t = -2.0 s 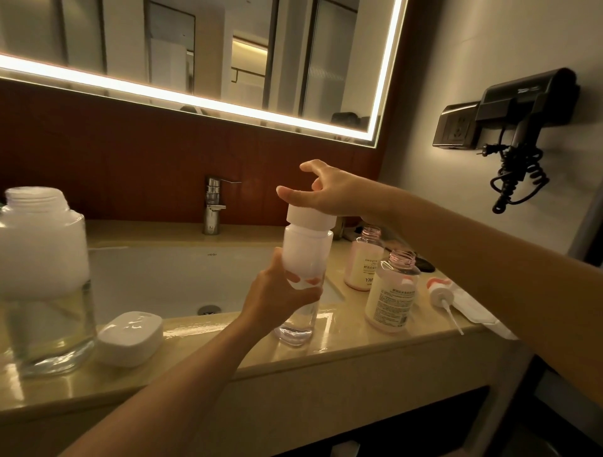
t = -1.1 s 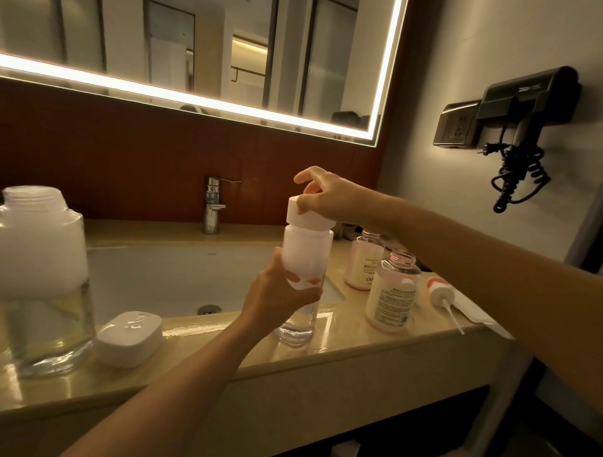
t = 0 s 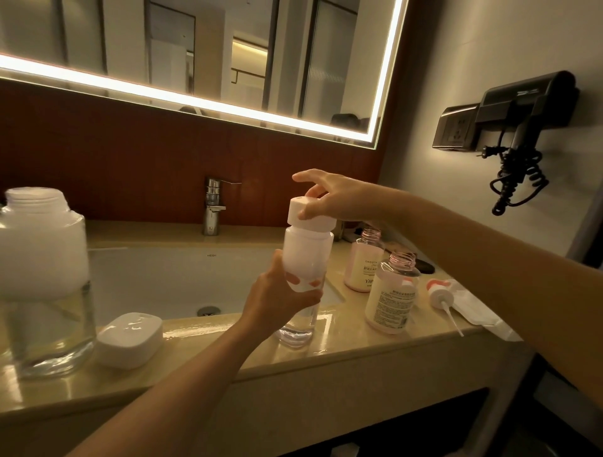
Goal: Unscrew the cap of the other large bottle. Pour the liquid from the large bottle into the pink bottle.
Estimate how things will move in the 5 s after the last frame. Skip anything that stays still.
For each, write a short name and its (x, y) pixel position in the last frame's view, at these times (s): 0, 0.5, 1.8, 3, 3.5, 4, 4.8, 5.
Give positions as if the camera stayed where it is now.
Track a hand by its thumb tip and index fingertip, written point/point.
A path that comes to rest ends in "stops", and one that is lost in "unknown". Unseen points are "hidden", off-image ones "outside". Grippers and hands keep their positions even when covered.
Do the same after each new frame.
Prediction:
tall clear bottle with white foam: (303, 276) (303, 276) (287, 269) (248, 242) (247, 242) (241, 241) (234, 230) (235, 230)
white square bottle cap: (311, 215) (311, 214) (343, 313) stops
pink labeled bottle: (393, 294) (393, 294) (393, 294) (315, 275) (294, 283) stops
left hand: (322, 287)/(293, 250) (322, 287)/(293, 250) (307, 283)/(276, 249) (270, 257)/(233, 226) (260, 266)/(239, 225) (247, 265)/(241, 221) (230, 264)/(242, 214) (231, 261)/(246, 211)
right hand: (290, 209)/(291, 176) (290, 202)/(300, 185) (333, 299)/(349, 276) (291, 270)/(333, 233) (271, 282)/(310, 252) stops

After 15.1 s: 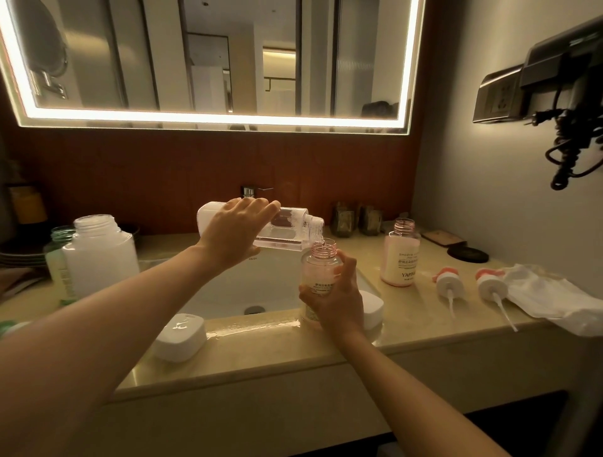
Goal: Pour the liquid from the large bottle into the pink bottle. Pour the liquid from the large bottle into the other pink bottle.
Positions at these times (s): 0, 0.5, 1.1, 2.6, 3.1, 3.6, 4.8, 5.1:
tall clear bottle with white foam: (260, 226) (260, 227) (289, 208) (322, 244) (294, 239) (255, 242) (246, 231) (245, 229)
pink labeled bottle: (321, 282) (321, 281) (369, 232) (434, 256) stops
pink labeled bottle: (399, 253) (399, 253) (399, 253) (387, 249) (369, 239) (304, 276) stops
left hand: (253, 254)/(269, 211) (253, 259)/(272, 210) (296, 234)/(283, 192) (334, 256)/(319, 229) (305, 256)/(292, 225) (263, 261)/(256, 225) (250, 257)/(255, 212) (248, 253)/(255, 210)
right hand: (299, 285)/(336, 253) (300, 285)/(336, 252) (348, 227)/(387, 197) (370, 231)/(410, 209) (350, 230)/(375, 212) (282, 261)/(306, 240) (279, 269)/(316, 243) (279, 270)/(316, 243)

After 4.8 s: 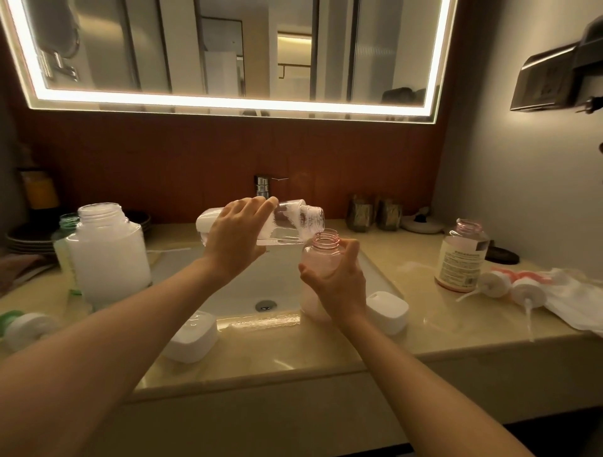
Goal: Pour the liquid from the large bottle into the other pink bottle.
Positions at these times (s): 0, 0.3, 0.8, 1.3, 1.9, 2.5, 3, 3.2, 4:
left hand: (265, 252)/(272, 204) (263, 248)/(272, 202) (263, 242)/(274, 200) (260, 239)/(273, 198) (257, 236)/(273, 196) stops

